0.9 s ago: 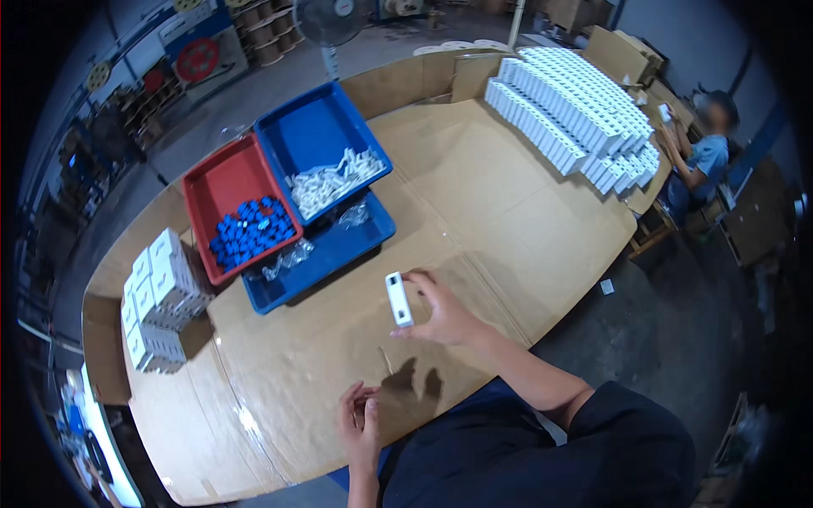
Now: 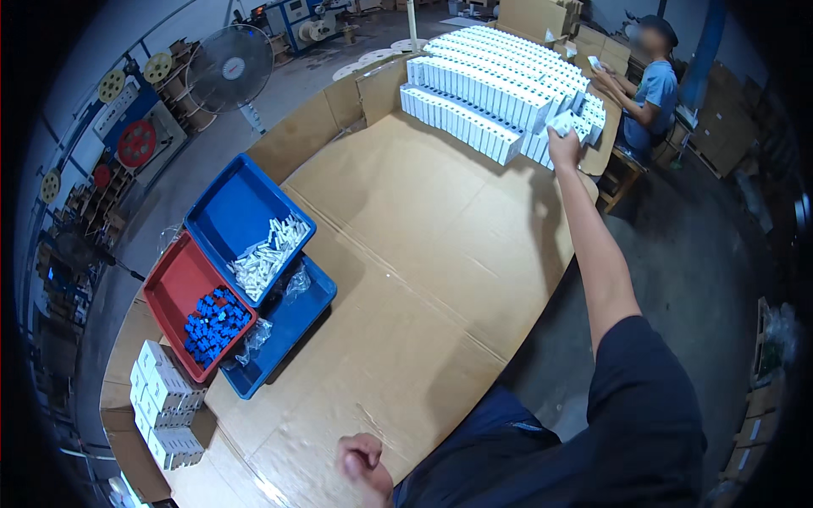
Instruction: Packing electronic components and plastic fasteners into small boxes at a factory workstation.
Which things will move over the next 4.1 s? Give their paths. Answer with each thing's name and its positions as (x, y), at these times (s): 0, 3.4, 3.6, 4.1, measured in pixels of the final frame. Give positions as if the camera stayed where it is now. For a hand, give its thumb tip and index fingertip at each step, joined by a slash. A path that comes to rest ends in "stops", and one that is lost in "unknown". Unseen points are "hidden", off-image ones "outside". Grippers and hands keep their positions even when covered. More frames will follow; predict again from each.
left hand: (356, 454)/(367, 443) outside outside outside/(401, 507)
right hand: (549, 127)/(559, 128) (538, 225)/(542, 208) (549, 255)/(550, 239) (409, 271)/(403, 264)

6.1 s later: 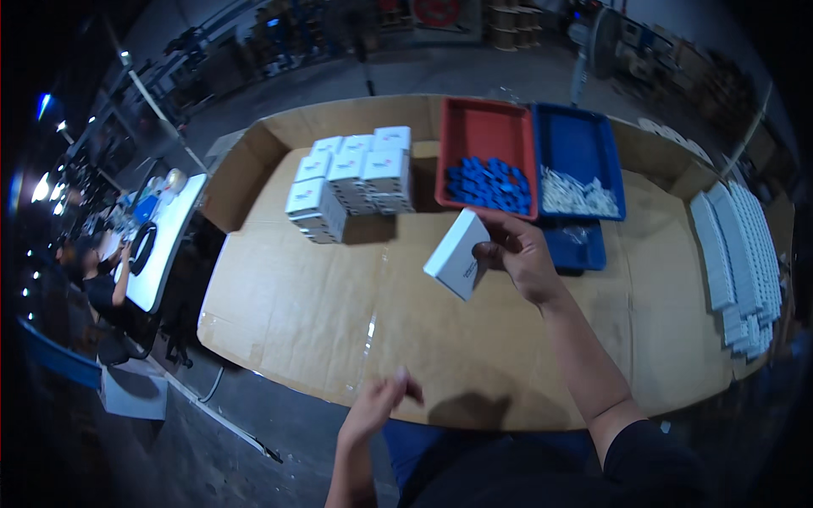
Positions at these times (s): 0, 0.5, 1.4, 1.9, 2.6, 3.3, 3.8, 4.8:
white plastic box base: (455, 254) (513, 353) (510, 375) (507, 365) (493, 354) (490, 358) (496, 379) (491, 390)
white square box lid: (464, 257) (520, 353) (517, 375) (513, 364) (500, 353) (496, 357) (503, 378) (499, 387)
left hand: (403, 376)/(415, 398) (507, 337)/(525, 344) (504, 366)/(519, 362) (503, 357)/(511, 350) (498, 363)/(488, 332) (500, 373)/(474, 332) (512, 409)/(484, 343) (494, 411)/(482, 361)
right hand: (472, 251)/(466, 213) (515, 378)/(526, 332) (520, 406)/(519, 358) (523, 392)/(518, 348) (501, 381)/(502, 353) (506, 374)/(502, 349) (497, 383)/(496, 359) (507, 390)/(489, 402)

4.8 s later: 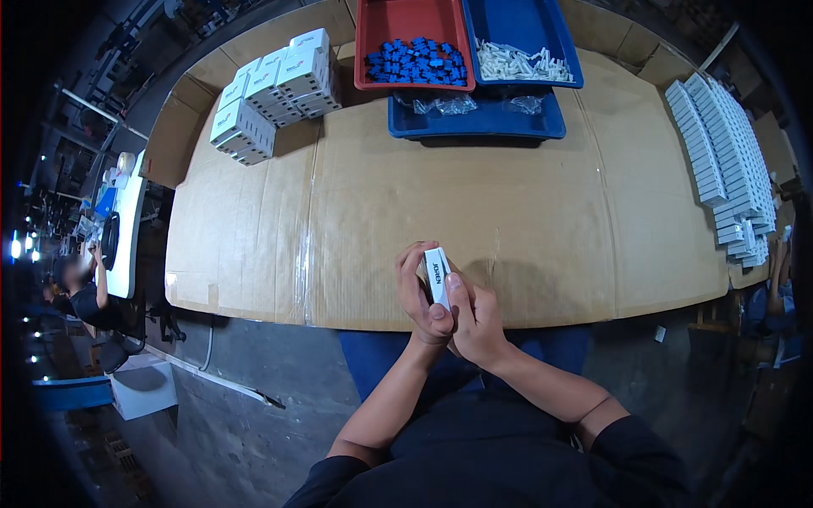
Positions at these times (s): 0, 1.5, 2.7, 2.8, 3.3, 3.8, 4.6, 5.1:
white plastic box base: (437, 278) (470, 250) (433, 255) (433, 257) (447, 255) (454, 268) stops
white square box lid: (446, 274) (480, 246) (443, 253) (443, 255) (454, 256) (462, 267) stops
left hand: (440, 303)/(424, 246) (451, 271)/(468, 244) (427, 252)/(453, 254) (426, 253)/(452, 254) (448, 270)/(430, 223) (435, 259)/(431, 223) (440, 254)/(466, 253) (443, 257)/(467, 257)
right hand: (454, 277)/(440, 295) (502, 282)/(470, 227) (463, 276)/(457, 249) (463, 278)/(455, 250) (460, 270)/(454, 232) (460, 295)/(459, 231) (460, 297)/(454, 242) (468, 294)/(456, 243)

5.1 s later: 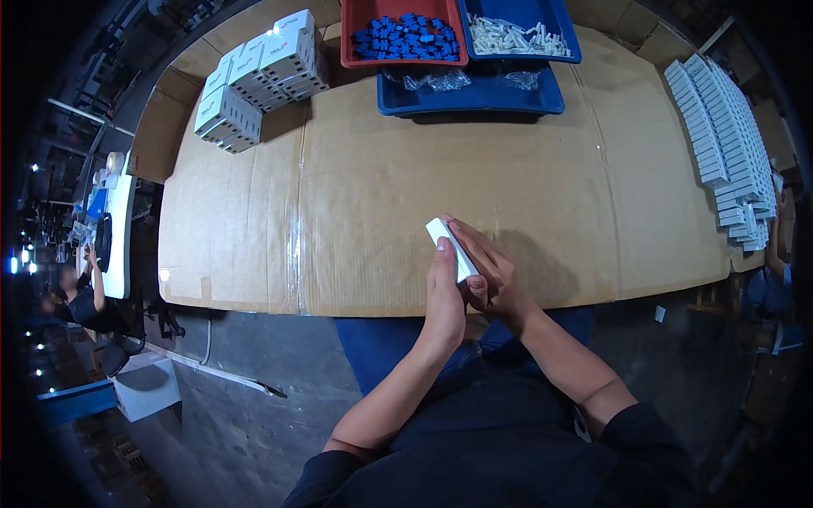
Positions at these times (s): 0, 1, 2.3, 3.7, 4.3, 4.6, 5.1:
white plastic box base: (450, 249) (424, 241) (437, 275) (473, 238) (424, 240) (426, 237) (427, 244)
white square box lid: (457, 246) (437, 241) (449, 269) (484, 234) (437, 236) stops
left hand: (439, 238)/(464, 237) (424, 248)/(416, 213) (430, 308)/(424, 240) (483, 269)/(456, 219) (421, 242)/(443, 226) (423, 237)/(452, 236) (422, 241)/(451, 248)
right hand: (467, 277)/(452, 222) (452, 272)/(443, 232) (452, 281)/(437, 258) (518, 263)/(475, 206) (459, 268)/(451, 232) stops

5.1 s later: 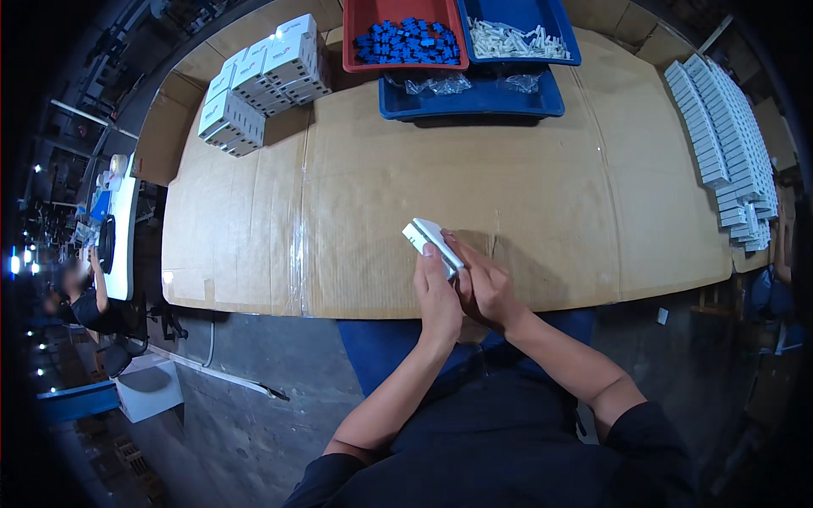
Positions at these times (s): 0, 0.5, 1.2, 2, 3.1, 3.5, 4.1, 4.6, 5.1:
white plastic box base: (428, 246) (447, 243) (418, 240) (418, 248) (433, 296) (434, 305) (441, 298) (427, 281) (445, 229)
white square box lid: (440, 243) (457, 238) (427, 243) (425, 243) (443, 295) (447, 302) (457, 287) (463, 267) (527, 224)
left hand: (423, 243)/(452, 251) (468, 277)/(412, 211) (406, 257)/(401, 219) (422, 269)/(404, 222) (425, 344)/(414, 250) (420, 346)/(420, 254) (424, 343)/(426, 255) (397, 314)/(396, 238) (415, 236)/(405, 200)
right hand: (459, 265)/(454, 235) (467, 250)/(451, 227) (435, 279)/(440, 244) (447, 269)/(443, 236) (437, 299)/(438, 250) (446, 304)/(439, 258) (455, 296)/(443, 256) (459, 281)/(443, 254) (515, 221)/(525, 194)

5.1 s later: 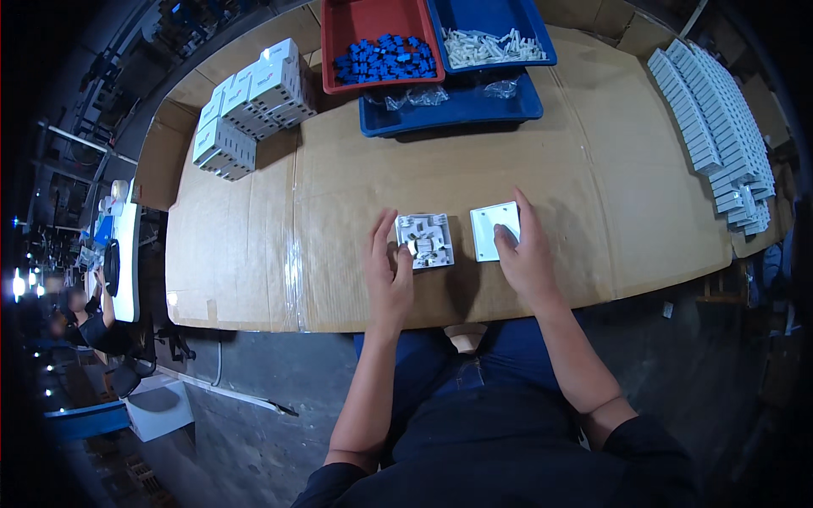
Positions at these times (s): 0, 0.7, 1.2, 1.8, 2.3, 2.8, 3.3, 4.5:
small clear plastic bag: hidden hidden (500, 88) (498, 88) (468, 247) (452, 250) (440, 249) (473, 244)
left hand: (402, 249)/(390, 215) (460, 296)/(446, 257) (462, 284)/(444, 251) (439, 279)/(427, 258) (434, 238)/(441, 241) (436, 240)/(443, 244) (414, 239)/(428, 249) (439, 249)/(448, 247)
right hand: (500, 227)/(509, 200) (491, 283)/(491, 252) (509, 136)/(510, 127) (506, 102)/(505, 99) (483, 247)/(480, 242) (456, 243)/(453, 243) (458, 235)/(448, 242) (478, 232)/(470, 239)

